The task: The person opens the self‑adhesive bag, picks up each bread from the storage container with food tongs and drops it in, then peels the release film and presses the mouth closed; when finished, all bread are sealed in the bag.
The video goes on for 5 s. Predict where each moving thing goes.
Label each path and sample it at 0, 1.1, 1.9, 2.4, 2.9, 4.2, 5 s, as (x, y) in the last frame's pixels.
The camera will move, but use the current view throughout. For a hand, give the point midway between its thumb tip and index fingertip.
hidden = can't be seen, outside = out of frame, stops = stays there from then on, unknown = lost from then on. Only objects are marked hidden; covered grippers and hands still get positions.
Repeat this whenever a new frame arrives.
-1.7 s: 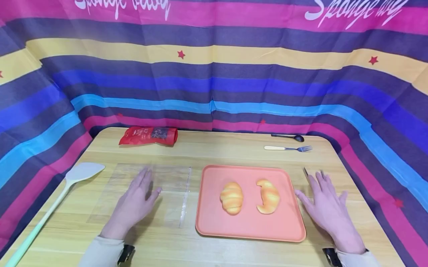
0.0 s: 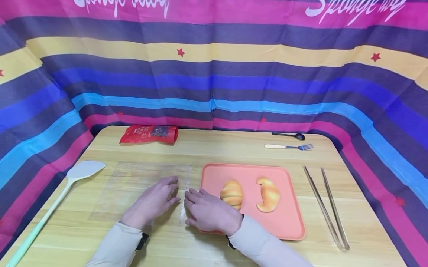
left hand: (176, 195) (171, 194) (172, 191) (168, 181) (166, 179) (162, 176) (164, 180)
right hand: (183, 214) (183, 218) (183, 219) (185, 218) (189, 217) (192, 218) (213, 191)

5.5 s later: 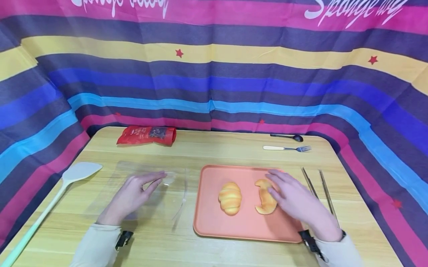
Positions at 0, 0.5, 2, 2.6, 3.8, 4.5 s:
metal food tongs: (324, 201) (324, 201) (332, 195) (314, 199) (309, 200) (292, 191)
crescent-shaped croissant: (267, 197) (267, 197) (267, 197) (267, 197) (267, 189) (251, 184)
right hand: (267, 183) (315, 192) (336, 199) (318, 208) (316, 208) (301, 197)

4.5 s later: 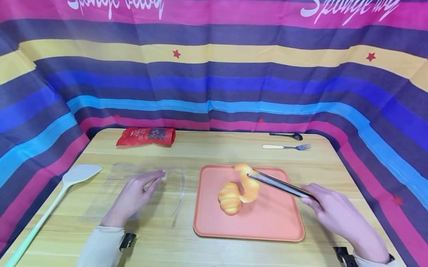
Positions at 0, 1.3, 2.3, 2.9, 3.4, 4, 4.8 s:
metal food tongs: (290, 189) (246, 185) (220, 190) (211, 191) (203, 193) (195, 195) (197, 193)
crescent-shaped croissant: (249, 183) (207, 187) (184, 190) (175, 189) (168, 195) (163, 200) (164, 197)
right hand: (300, 195) (254, 192) (226, 200) (217, 199) (207, 201) (200, 202) (201, 199)

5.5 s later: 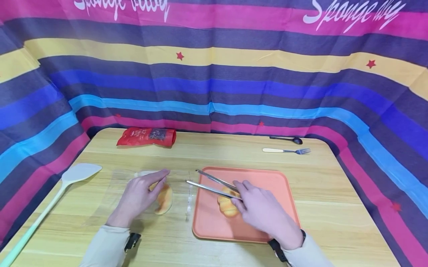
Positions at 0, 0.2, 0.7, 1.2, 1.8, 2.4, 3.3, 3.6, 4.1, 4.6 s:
metal food tongs: (229, 190) (239, 190) (256, 195) (270, 201) (274, 211) (275, 209) (260, 198) (247, 197) (235, 196) (227, 197)
oval ridged bread roll: (228, 202) (228, 202) (228, 202) (228, 202) (228, 202) (229, 200) (215, 192) (203, 192) (190, 193) (184, 196)
right hand: (232, 195) (241, 195) (261, 202) (279, 211) (282, 220) (281, 219) (267, 205) (254, 203) (239, 203) (231, 204)

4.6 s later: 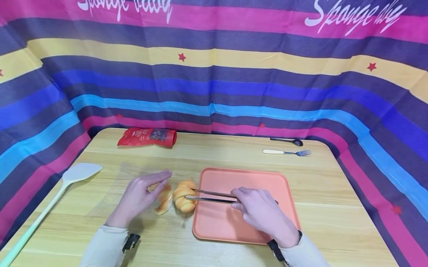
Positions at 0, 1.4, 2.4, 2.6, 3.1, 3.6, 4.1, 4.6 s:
clear plastic bag: (141, 193) (144, 190) stops
metal food tongs: (228, 198) (209, 195) (202, 193) (201, 192) (198, 192) (191, 190) (188, 189) (201, 189)
oval ridged bread roll: (185, 197) (168, 195) (165, 192) (164, 192) (162, 192) (158, 192) (155, 193) (158, 195)
right hand: (232, 205) (213, 201) (207, 199) (205, 199) (200, 198) (194, 194) (191, 195) (204, 194)

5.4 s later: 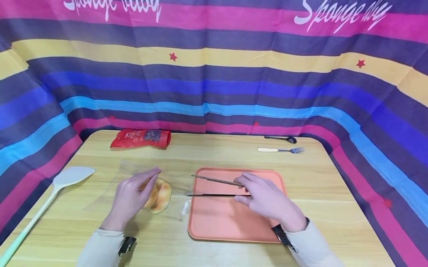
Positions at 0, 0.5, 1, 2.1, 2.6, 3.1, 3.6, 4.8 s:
metal food tongs: (228, 188) (252, 193) (280, 192) (322, 196) (323, 198) (321, 199) (322, 202) (325, 207)
right hand: (234, 194) (257, 199) (284, 198) (327, 200) (331, 202) (330, 203) (327, 206) (205, 212)

